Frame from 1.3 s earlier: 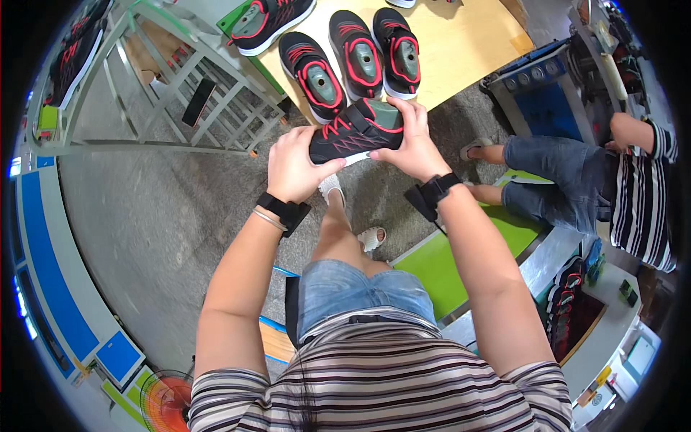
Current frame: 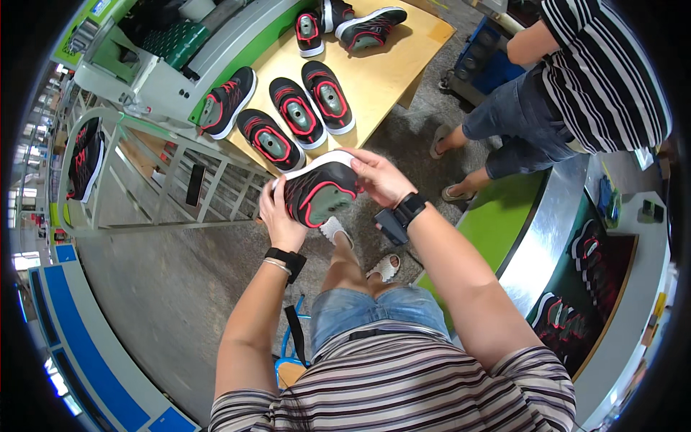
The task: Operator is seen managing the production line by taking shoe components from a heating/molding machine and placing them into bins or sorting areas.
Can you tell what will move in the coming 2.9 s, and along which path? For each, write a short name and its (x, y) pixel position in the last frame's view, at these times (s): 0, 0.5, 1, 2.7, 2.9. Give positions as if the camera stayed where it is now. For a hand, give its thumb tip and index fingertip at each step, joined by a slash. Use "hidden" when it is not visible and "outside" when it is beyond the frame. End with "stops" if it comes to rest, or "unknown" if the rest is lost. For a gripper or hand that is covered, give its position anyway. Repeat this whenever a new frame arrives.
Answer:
black and red sneaker on a green last: (320, 190) (329, 187) (322, 187) (245, 33) (171, 20)
black and red sneaker on a green last: (309, 32) (309, 32) (309, 32) (362, 43) outside
left hand: (310, 210)/(287, 177) (311, 174)/(287, 178) (282, 178)/(290, 180) (232, 44)/(237, 38) (176, 34)/(172, 26)
right hand: (355, 158)/(342, 152) (328, 171)/(340, 155) (361, 207)/(334, 162) (376, 34)/(383, 24) outside

